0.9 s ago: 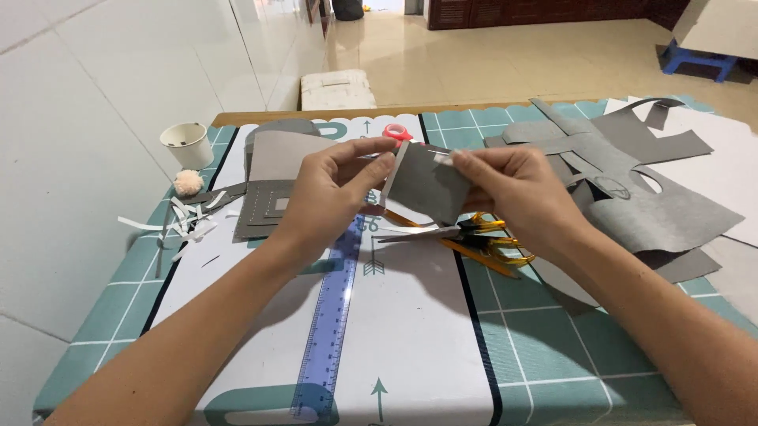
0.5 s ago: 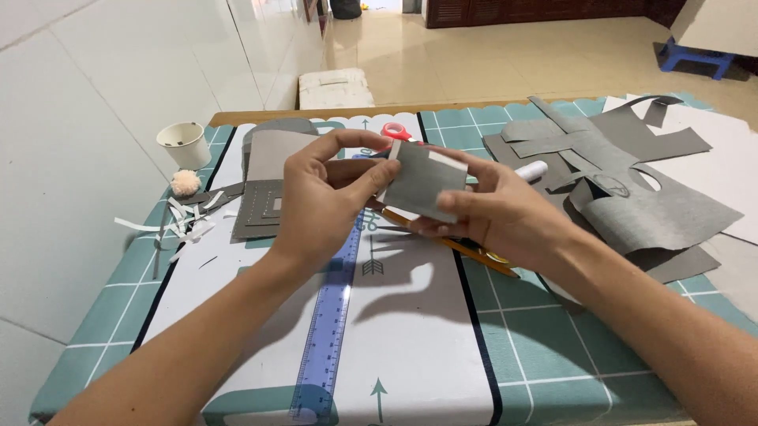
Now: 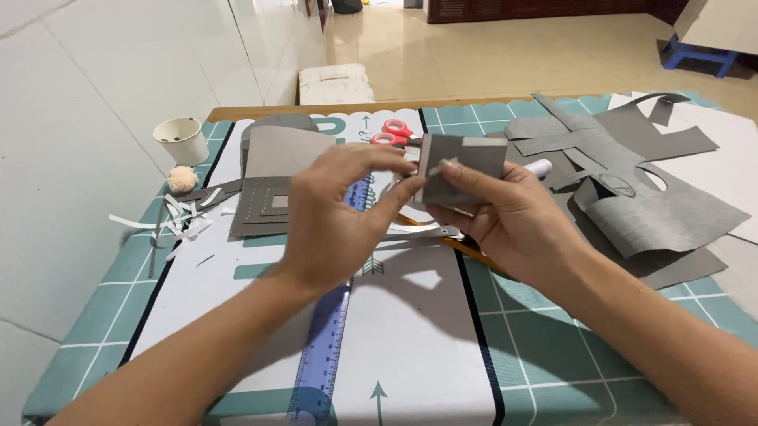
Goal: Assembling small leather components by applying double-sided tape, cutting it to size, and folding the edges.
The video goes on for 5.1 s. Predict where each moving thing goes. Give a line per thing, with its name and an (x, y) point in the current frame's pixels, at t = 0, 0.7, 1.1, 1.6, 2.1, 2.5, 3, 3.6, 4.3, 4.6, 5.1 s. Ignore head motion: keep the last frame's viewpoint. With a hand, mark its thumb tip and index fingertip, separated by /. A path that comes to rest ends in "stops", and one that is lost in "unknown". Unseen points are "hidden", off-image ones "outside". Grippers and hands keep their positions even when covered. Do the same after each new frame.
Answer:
small grey leather rectangle: (462, 169) (471, 169) (458, 179) (455, 179) (464, 173) (469, 171) (468, 175) (458, 180) (435, 190) (429, 197) (406, 213)
white tape backing strip: (423, 163) (432, 173) (419, 186) (414, 187) (422, 179) (425, 174) (424, 173) (411, 180) hidden hidden hidden
left hand: (422, 184)/(411, 171) (424, 207)/(432, 185) (422, 222)/(418, 240) (415, 217)/(389, 244) (411, 199)/(410, 187) (420, 211)/(430, 211) (420, 209)/(426, 208) (398, 197)/(387, 207) (309, 149)/(305, 119) (401, 181)/(407, 159) (395, 193)/(409, 169)
right hand: (450, 167)/(441, 166) (456, 164)/(453, 166) (444, 176)/(445, 176) (439, 178)/(443, 183) (448, 168)/(444, 166) (452, 167)/(461, 174) (450, 170)/(455, 165) (437, 178)/(444, 180) (421, 194)/(424, 194) (415, 200)/(418, 178) (429, 196)/(425, 186)

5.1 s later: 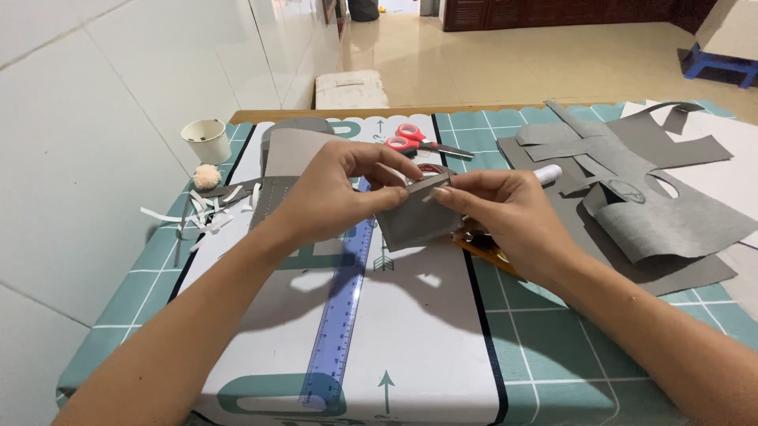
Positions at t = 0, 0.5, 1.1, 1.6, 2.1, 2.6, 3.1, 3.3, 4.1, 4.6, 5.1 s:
small grey leather rectangle: (418, 212) (424, 234) (425, 234) (420, 238) (422, 253) (419, 250) (420, 251) (421, 252) (412, 253) (411, 248) (417, 242)
left hand: (408, 192)/(422, 170) (428, 209)/(441, 197) (424, 207)/(437, 193) (424, 209)/(433, 194) (421, 216)/(433, 197) (419, 216)/(431, 195) (417, 221)/(429, 202) (416, 221)/(429, 205) (417, 223)/(428, 209) (416, 216)/(426, 199) (415, 202)/(427, 197)
right hand: (440, 197)/(436, 188) (436, 220)/(426, 200) (443, 224)/(425, 200) (428, 229)/(419, 203) (426, 229)/(417, 209) (437, 214)/(422, 204) (439, 213)/(426, 210) (441, 215)/(432, 211) (434, 215)/(428, 212) (434, 218)/(427, 211) (436, 226)/(424, 212)

